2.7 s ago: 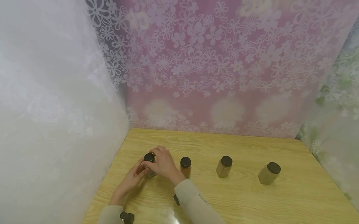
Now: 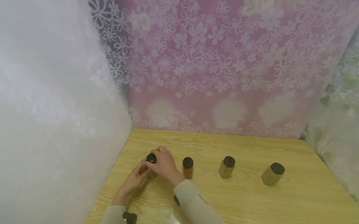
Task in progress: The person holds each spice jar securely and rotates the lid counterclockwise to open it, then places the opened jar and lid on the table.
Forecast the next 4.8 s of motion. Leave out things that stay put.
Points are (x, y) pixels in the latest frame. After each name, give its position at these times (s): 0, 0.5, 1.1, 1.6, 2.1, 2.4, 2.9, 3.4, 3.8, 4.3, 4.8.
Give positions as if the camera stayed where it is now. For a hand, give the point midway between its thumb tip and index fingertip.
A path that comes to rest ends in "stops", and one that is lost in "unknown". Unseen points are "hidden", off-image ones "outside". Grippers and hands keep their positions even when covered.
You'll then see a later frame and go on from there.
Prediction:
black spice jar lid: (151, 159) (151, 159) (151, 158) (151, 158) (151, 159) (151, 159) (151, 158) (155, 159) (159, 165) (160, 179) (160, 192)
right hand: (152, 158) (150, 157) (152, 158) (152, 157) (151, 158) (151, 157) (151, 157) (154, 157) (158, 164) (160, 182) (162, 193)

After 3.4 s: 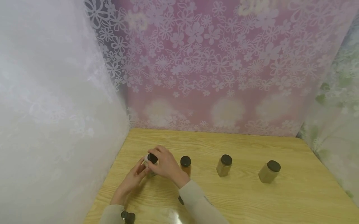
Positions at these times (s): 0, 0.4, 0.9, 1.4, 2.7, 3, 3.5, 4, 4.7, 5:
black spice jar lid: (153, 158) (157, 164) (158, 178) (158, 191) (159, 198) stops
right hand: (152, 156) (155, 163) (158, 180) (160, 192) (163, 200) (164, 200) (165, 183) (183, 155) (187, 157) (187, 158)

